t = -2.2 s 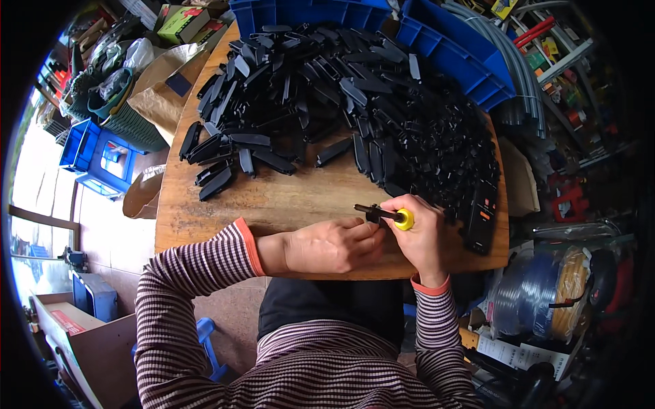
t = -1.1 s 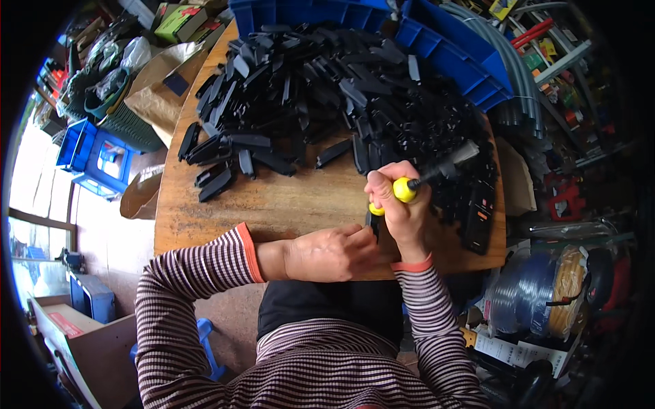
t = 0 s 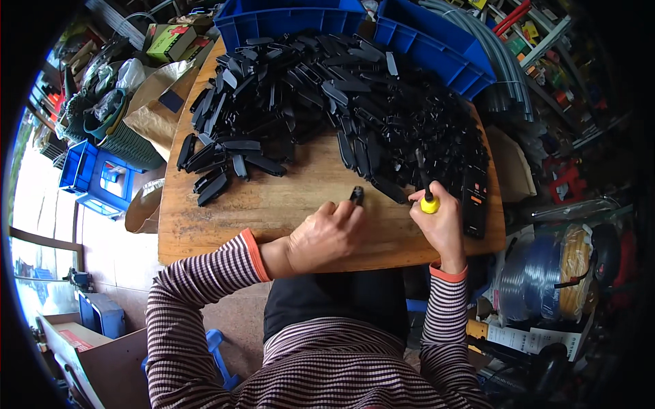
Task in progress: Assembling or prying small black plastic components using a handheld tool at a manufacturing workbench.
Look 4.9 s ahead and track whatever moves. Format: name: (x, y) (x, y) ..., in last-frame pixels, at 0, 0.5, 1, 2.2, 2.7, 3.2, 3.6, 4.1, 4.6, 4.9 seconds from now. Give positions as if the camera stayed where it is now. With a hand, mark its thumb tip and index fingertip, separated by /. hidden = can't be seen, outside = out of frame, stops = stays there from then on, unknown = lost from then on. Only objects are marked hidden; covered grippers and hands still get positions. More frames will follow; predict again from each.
yellow-handled hand tool: (430, 202) (398, 214) (378, 207) (433, 203) (423, 194) (438, 202) (396, 201) (378, 216) (472, 180) (439, 210)
oblong black plastic part: (355, 198) (363, 202) (364, 205) (367, 207) hidden hidden hidden hidden hidden hidden
oblong black plastic part: hidden hidden hidden hidden hidden hidden (364, 206) (362, 210) (363, 213) (372, 237)
left hand: (342, 233)/(353, 216) (347, 241)/(368, 219) (351, 242)/(358, 230) (352, 210)/(365, 197) (331, 152)/(350, 145) (346, 201)/(358, 197) (350, 242)/(364, 233) (353, 256)/(361, 241) (355, 250)/(371, 236) (358, 233)/(372, 225)
right hand: (416, 201)/(422, 200) (393, 215)/(392, 207) (373, 201)/(374, 195) (423, 198)/(430, 192) (415, 199)/(419, 188) (415, 199)/(422, 193) (384, 198)/(386, 192) (372, 210)/(375, 205) (435, 161)/(437, 162) (433, 207)/(438, 199)

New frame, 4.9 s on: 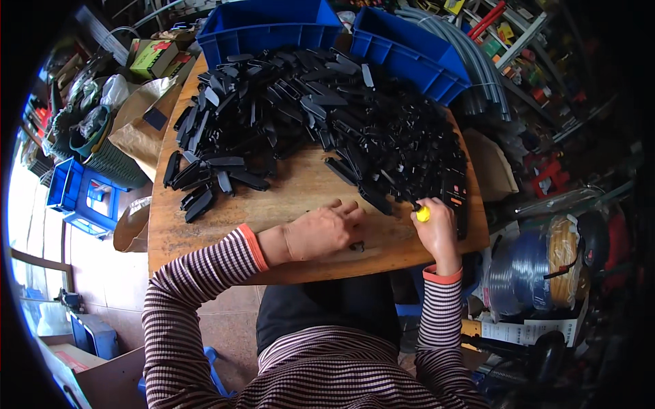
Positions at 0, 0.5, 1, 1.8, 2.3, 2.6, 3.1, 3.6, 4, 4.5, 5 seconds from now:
yellow-handled hand tool: (422, 213) (421, 213) (417, 214) (362, 205) (422, 163) (437, 168) (446, 241) (403, 200) (401, 202) (384, 209) (362, 211)
oblong black plastic part: (341, 171) (328, 192) (313, 217) (347, 207) (347, 210) (346, 206) hidden hidden hidden hidden hidden
oblong black plastic part: (376, 199) (376, 199) (376, 199) (376, 199) (376, 199) (376, 199) (376, 199) (351, 207) (347, 227) (348, 210) (349, 211)
left hand: (343, 241)/(356, 232) (333, 187)/(348, 171) (300, 250)/(310, 221) (336, 244)/(350, 229) (338, 250)/(350, 234) (339, 242)/(353, 227) outside (352, 237)/(380, 223) (330, 265)/(350, 239) (334, 253)/(358, 225) (339, 254)/(347, 236)
right hand: (415, 211)/(420, 203) (413, 217)/(417, 207) (405, 220)/(412, 209) (360, 202)/(358, 195) (354, 174)/(359, 173) (401, 151)/(405, 156) (427, 232)/(431, 235) (399, 199)/(404, 193) (391, 203)/(396, 198) (380, 210)/(378, 199) (354, 210)/(357, 201)

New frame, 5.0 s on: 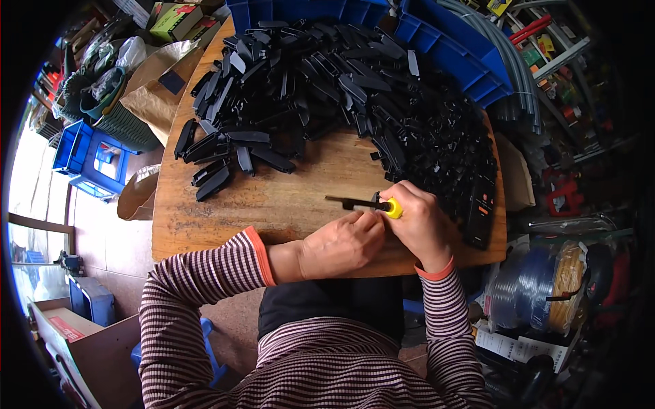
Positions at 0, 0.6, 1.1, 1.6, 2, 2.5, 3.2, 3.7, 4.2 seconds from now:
yellow-handled hand tool: (391, 208) (469, 173) (420, 193) (434, 190) (432, 198) (400, 200) (408, 174) (424, 188) (431, 192)
oblong black plastic part: hidden hidden hidden hidden (357, 205) (357, 203) (365, 204) (374, 219) hidden
left hand: (360, 250)/(372, 232) (363, 242)/(384, 229) (379, 157)/(397, 145) (371, 175)/(391, 169) (344, 236)/(363, 226) (353, 245)/(366, 230) (352, 248)/(365, 233) (358, 219)/(373, 208) (336, 173)/(346, 159)
right hand: (383, 205)/(388, 197) (433, 158)/(439, 163) (410, 194)/(419, 187) (412, 186)/(421, 187) (411, 193)/(419, 192) (380, 196)/(386, 189) (388, 176)/(392, 170) (410, 178)/(418, 175) (412, 190)/(420, 187)

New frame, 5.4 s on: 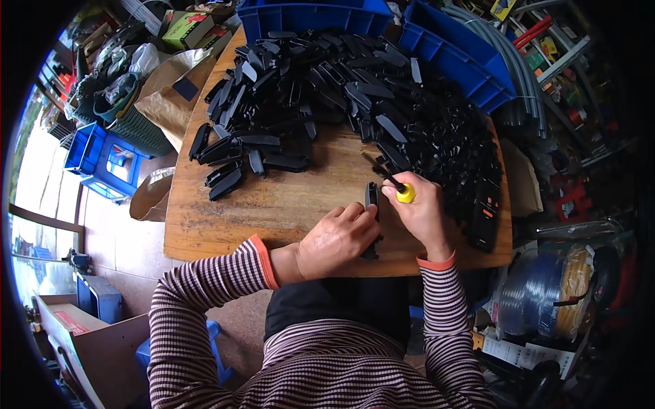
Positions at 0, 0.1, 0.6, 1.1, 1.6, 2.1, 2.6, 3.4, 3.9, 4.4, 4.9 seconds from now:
yellow-handled hand tool: (404, 191) (420, 189) (383, 98) (398, 177) (380, 199) (409, 154) (408, 195) (428, 204) (424, 199) (388, 186) (385, 195)
oblong black plastic part: (372, 200) (366, 201) (369, 202) (370, 200) (371, 203) (371, 201) (355, 204) hidden hidden hidden hidden
oblong black plastic part: hidden hidden hidden hidden hidden hidden hidden (377, 183) (341, 206) (365, 194) (367, 194)
left hand: (355, 248)/(371, 224) (355, 245)/(368, 227) (351, 247)/(364, 225) (354, 251)/(369, 224) (358, 252)/(371, 226) (357, 247)/(371, 225) (345, 201)/(355, 189) (380, 199)/(387, 181) (337, 205)/(351, 191) (356, 231)/(372, 218) (358, 233)/(367, 222)
right hand: (384, 189)/(390, 184) (402, 183)/(404, 180) (344, 107)/(350, 83) (388, 181)/(391, 169) (375, 193)/(380, 185) (385, 142)/(388, 146) (396, 197)/(402, 185) (403, 207)/(408, 205) (396, 200)/(401, 196) (374, 184)/(379, 178) (380, 194)/(377, 184)

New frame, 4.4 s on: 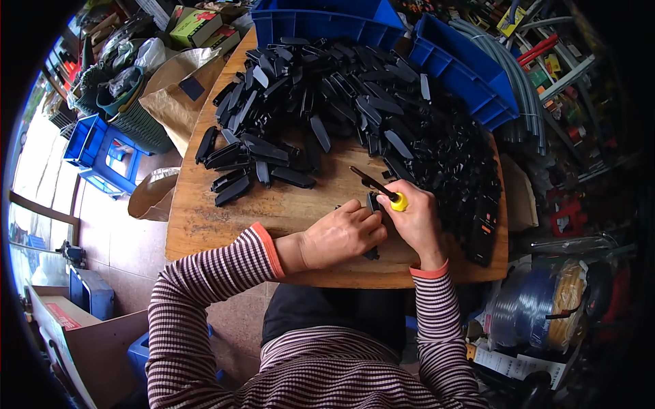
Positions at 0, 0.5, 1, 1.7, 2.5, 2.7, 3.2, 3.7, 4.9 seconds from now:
yellow-handled hand tool: (397, 200) (394, 209) (452, 175) (419, 217) (437, 220) (432, 215) (406, 202) (398, 213) (426, 214)
oblong black plastic part: (320, 133) (320, 133) (320, 133) (320, 133) (390, 225) (382, 209) (392, 209) (389, 209) hidden
left hand: (363, 242)/(379, 230) (365, 243)/(374, 234) (361, 242)/(372, 232) outside (372, 213)/(387, 202) (369, 206)/(383, 194) (370, 240)/(389, 231) (374, 250)/(387, 238) (325, 165)/(334, 154)
right hand: (383, 197)/(389, 192) (388, 207)/(386, 198) (416, 161)/(423, 160) (412, 214)/(418, 207) (417, 223)/(423, 213) (412, 215)/(418, 208) (397, 197)/(402, 193) (398, 210)/(399, 202) (418, 217)/(422, 208)

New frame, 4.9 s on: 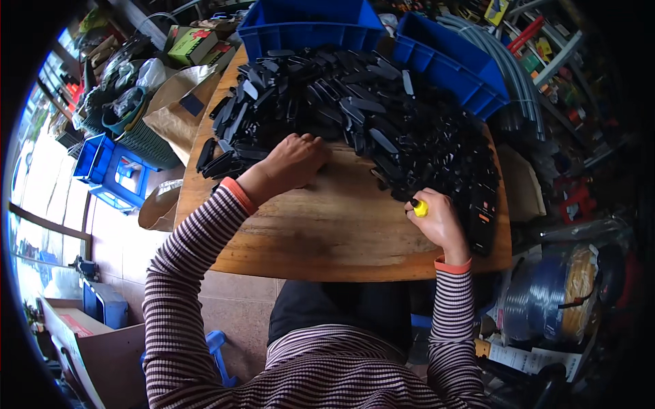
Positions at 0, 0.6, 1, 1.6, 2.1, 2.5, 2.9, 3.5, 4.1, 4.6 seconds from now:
yellow-handled hand tool: (419, 208) (409, 203) (419, 209) (413, 199) (388, 205) (454, 168) (427, 195) (394, 211) stops
oblong black plastic part: hidden (348, 205) (362, 204) (349, 234) (376, 211) (377, 210) (380, 203) hidden hidden hidden
oblong black plastic part: (282, 180) (282, 180) (282, 180) (282, 180) (282, 180) (282, 180) (282, 180) (294, 199) (307, 218) (347, 201)
left hand: (315, 168)/(323, 157) (335, 225)/(344, 203) (354, 226)/(359, 207) (349, 234)/(369, 218) (367, 244)/(379, 228) (365, 250)/(375, 238) (369, 238)/(384, 227) (301, 195)/(308, 185) (289, 228)/(300, 205) (323, 210)/(323, 192)
right hand: (410, 211)/(414, 202) (402, 207)/(404, 194) (405, 210)/(410, 200) (399, 201)/(405, 194) (383, 205)/(382, 195) (404, 167)/(405, 167) (410, 187)/(412, 184) (388, 212)/(388, 201) (380, 212)/(382, 199) (384, 216)/(386, 202)

